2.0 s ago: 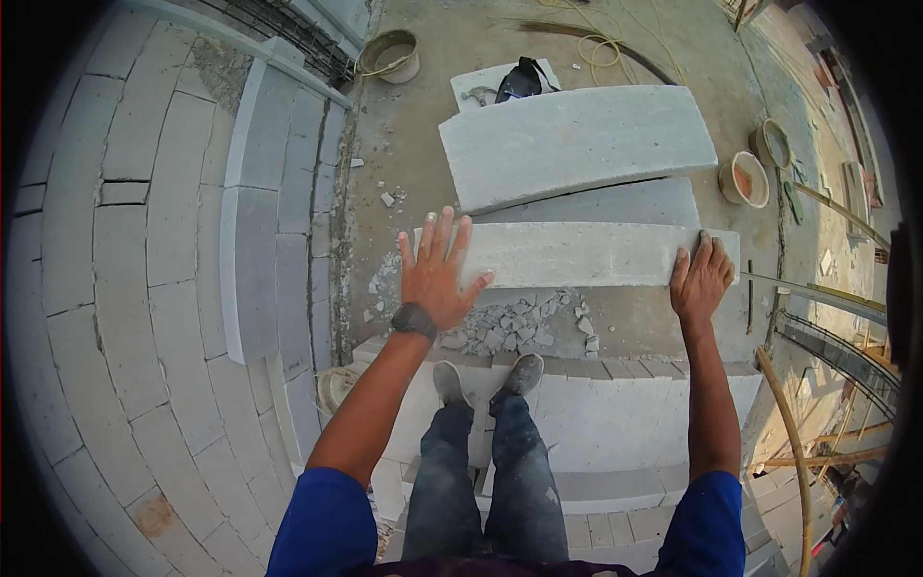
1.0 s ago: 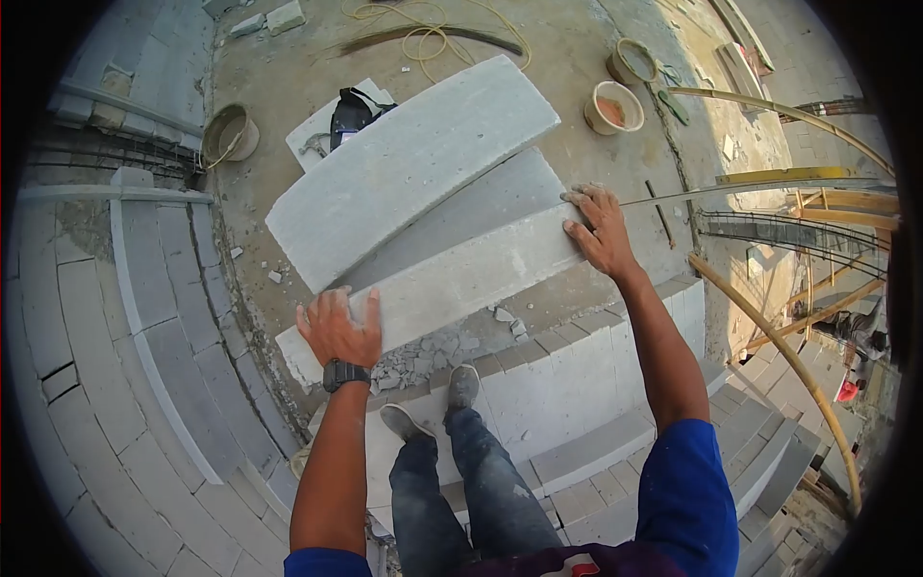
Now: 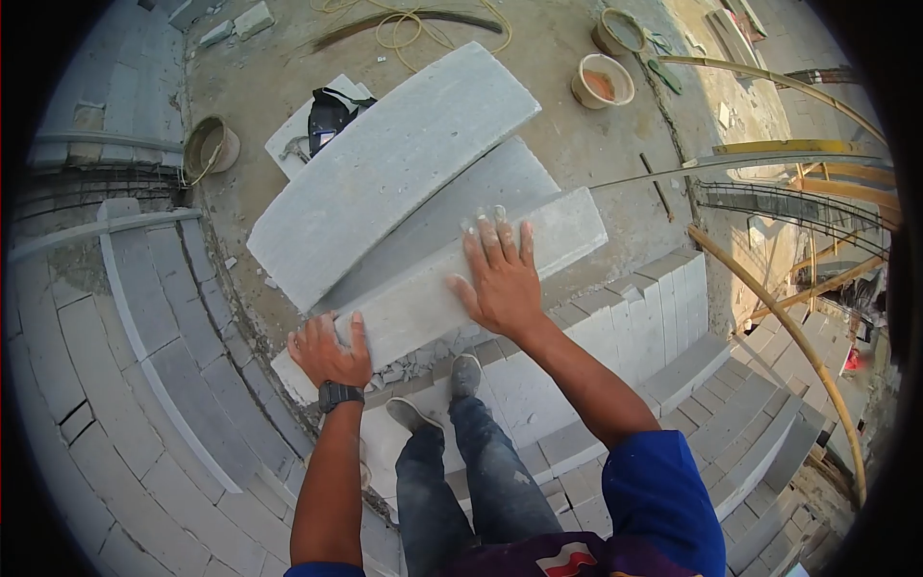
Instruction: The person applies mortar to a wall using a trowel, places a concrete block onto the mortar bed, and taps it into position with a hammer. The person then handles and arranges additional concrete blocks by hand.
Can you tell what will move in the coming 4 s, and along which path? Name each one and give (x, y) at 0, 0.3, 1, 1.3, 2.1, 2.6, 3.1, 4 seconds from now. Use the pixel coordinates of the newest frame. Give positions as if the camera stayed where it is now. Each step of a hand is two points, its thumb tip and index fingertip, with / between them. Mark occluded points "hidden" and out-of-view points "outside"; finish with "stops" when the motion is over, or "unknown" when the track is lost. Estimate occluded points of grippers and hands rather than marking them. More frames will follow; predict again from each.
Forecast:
long light-gray concrete block: (433, 299) (445, 293) (430, 304) (405, 322) (340, 563) outside (289, 557) (281, 530)
left hand: (354, 318)/(335, 316) (351, 317)/(336, 316) (390, 350)/(330, 305) (379, 379)/(340, 327) outside/(339, 575) outside (319, 568)/(301, 570) (316, 549)/(294, 550)
right hand: (453, 277)/(468, 230) (520, 278)/(526, 232) (546, 276)/(517, 207) (554, 296)/(525, 241) (341, 544)/(305, 540) (259, 558)/(243, 567) (262, 533)/(246, 541) (259, 503)/(247, 510)

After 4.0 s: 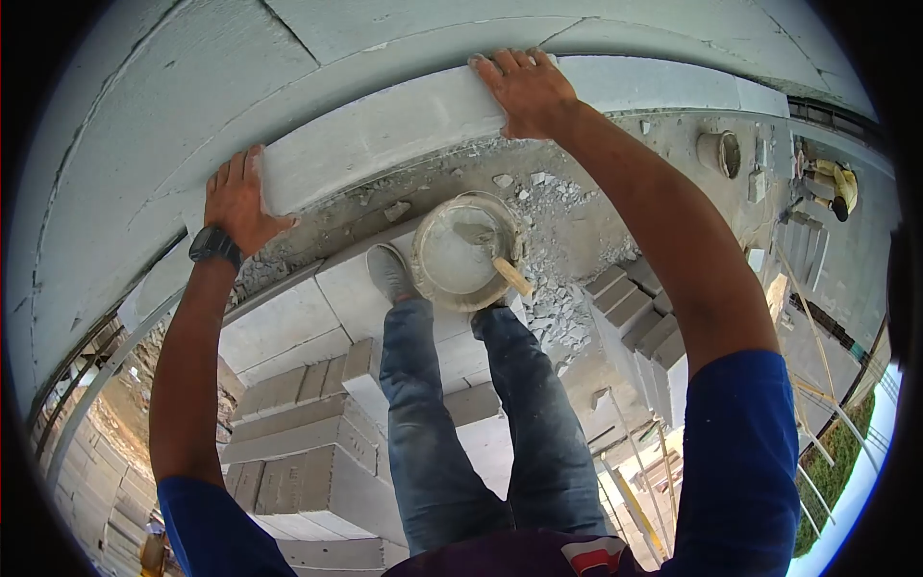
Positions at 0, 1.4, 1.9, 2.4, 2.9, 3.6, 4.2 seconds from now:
long light-gray concrete block: (378, 133) (401, 127) (392, 133) (389, 139) (374, 145) (354, 144) (344, 150)
left hand: (280, 221)/(254, 143) (284, 235)/(263, 142) (233, 248)/(218, 181) (231, 249)/(219, 184) (239, 258)/(214, 186) (231, 258)/(194, 207) (229, 258)/(194, 207)
right hand: (512, 124)/(477, 58) (541, 119)/(522, 52) (568, 124)/(544, 53) (564, 118)/(545, 57) (560, 109)/(541, 54) (551, 112)/(538, 56) (554, 113)/(539, 55)

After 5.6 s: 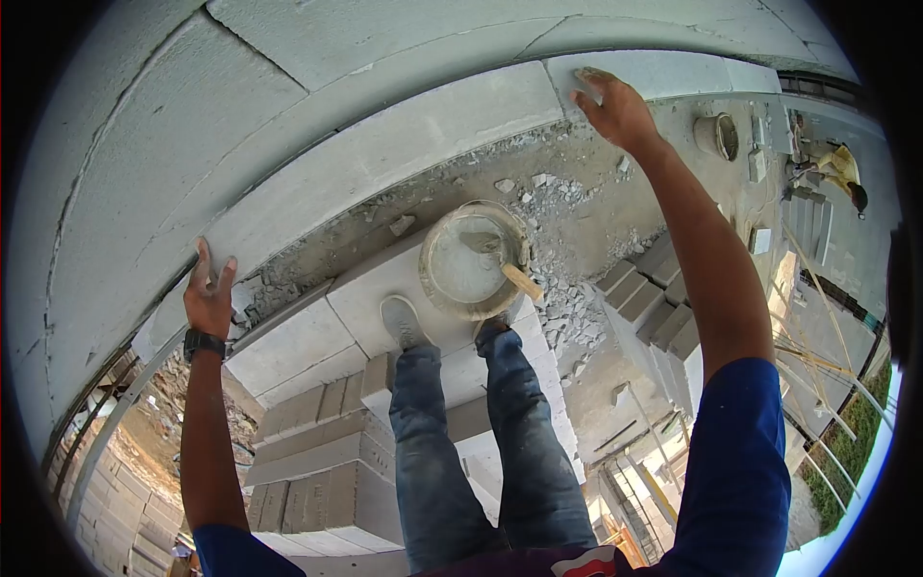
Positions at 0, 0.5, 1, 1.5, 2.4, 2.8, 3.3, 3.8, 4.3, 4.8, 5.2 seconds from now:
long light-gray concrete block: (382, 156) (364, 162) (351, 166) (347, 170) (357, 168) (359, 165) (350, 167) stops
left hand: (231, 263)/(200, 239) (231, 260)/(207, 252) (231, 258)/(218, 245) (231, 258)/(213, 249) stops
right hand: (571, 95)/(581, 72) (541, 97)/(579, 68) (540, 101)/(556, 65) (511, 109)/(556, 69) unknown

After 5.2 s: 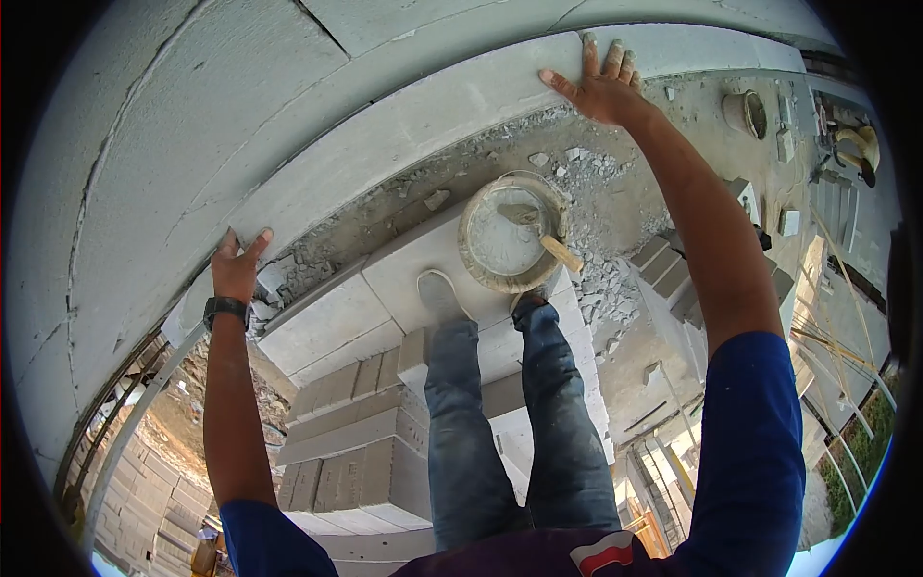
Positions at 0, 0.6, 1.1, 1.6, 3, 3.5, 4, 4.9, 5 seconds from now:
long light-gray concrete block: (392, 134) (396, 127) (390, 113) (379, 131) (497, 120) outside (491, 3) (498, 99) (470, 96)
claw hammer: hidden hidden (743, 219) (743, 219) (743, 219) (747, 213) (734, 208) (598, 240) (592, 247)
left hand: (268, 232)/(247, 227) (265, 233)/(250, 224) (259, 233)/(233, 231) (265, 204)/(224, 219) (512, 156)/(489, 91) (481, 128)/(443, 91) (473, 123)/(435, 95) (478, 126)/(451, 73) (438, 130)/(392, 83)
right hand: (542, 81)/(589, 39) (546, 80)/(589, 41) (610, 143)/(647, 121) (594, 347)/(598, 350) (702, 259)/(701, 259) (732, 211)/(738, 221) (721, 206)/(719, 212) (571, 259)/(576, 264) (562, 263)/(562, 274)

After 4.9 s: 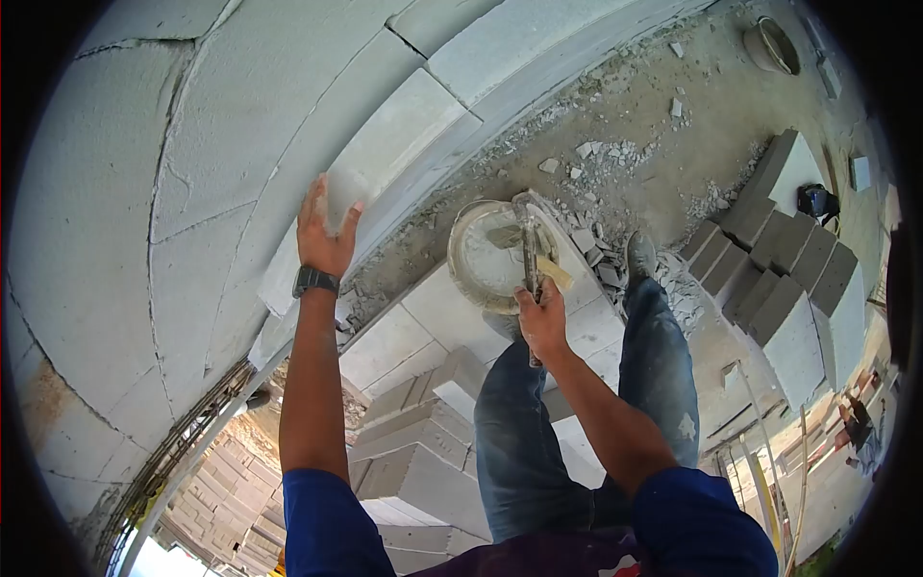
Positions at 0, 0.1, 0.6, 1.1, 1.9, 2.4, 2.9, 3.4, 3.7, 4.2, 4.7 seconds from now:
claw hammer: (529, 267) (504, 281) (414, 268) (401, 252) (434, 241) (373, 286) (361, 283) (363, 295) (357, 299) stops
left hand: (359, 206)/(323, 176) (346, 212)/(307, 187) (348, 207)/(322, 187) (348, 208)/(318, 187) stops
right hand: (518, 287)/(527, 291) (490, 297)/(495, 307) (414, 265)/(395, 276) (397, 250)/(377, 251) (434, 237)/(416, 246) (365, 281)/(358, 283) (352, 281)/(346, 287) (349, 290)/(343, 296) (341, 292)/(337, 298) (339, 303)/(337, 306) (342, 302)/(339, 306)

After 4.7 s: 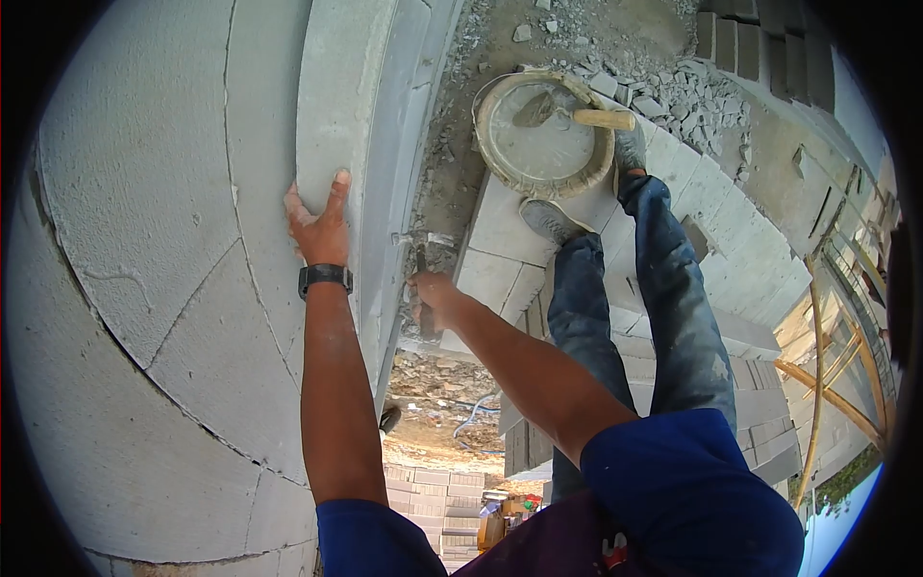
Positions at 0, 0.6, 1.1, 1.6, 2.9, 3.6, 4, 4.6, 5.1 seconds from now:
long light-gray concrete block: (346, 133) (346, 133) (347, 135) (341, 135) (327, 189) (325, 236) (323, 226) (324, 231) (328, 224)
claw hammer: (423, 271) (435, 258) (463, 194) (421, 131) (398, 95) (421, 76) (375, 188) (370, 240) (393, 168)
left hand: (346, 174)/(295, 181) (346, 175)/(299, 179) (348, 175)/(295, 185) (351, 175)/(297, 183) (351, 173)/(297, 180) (337, 285)/(299, 300) (339, 281)/(302, 282) stops
right hand: (409, 281)/(408, 288) (420, 264)/(417, 273) (452, 216)/(463, 217) (444, 179)/(468, 164) (425, 122)/(480, 122) (435, 98)/(489, 86) (401, 217)/(451, 193) (397, 263)/(432, 247) (419, 195)/(461, 184)

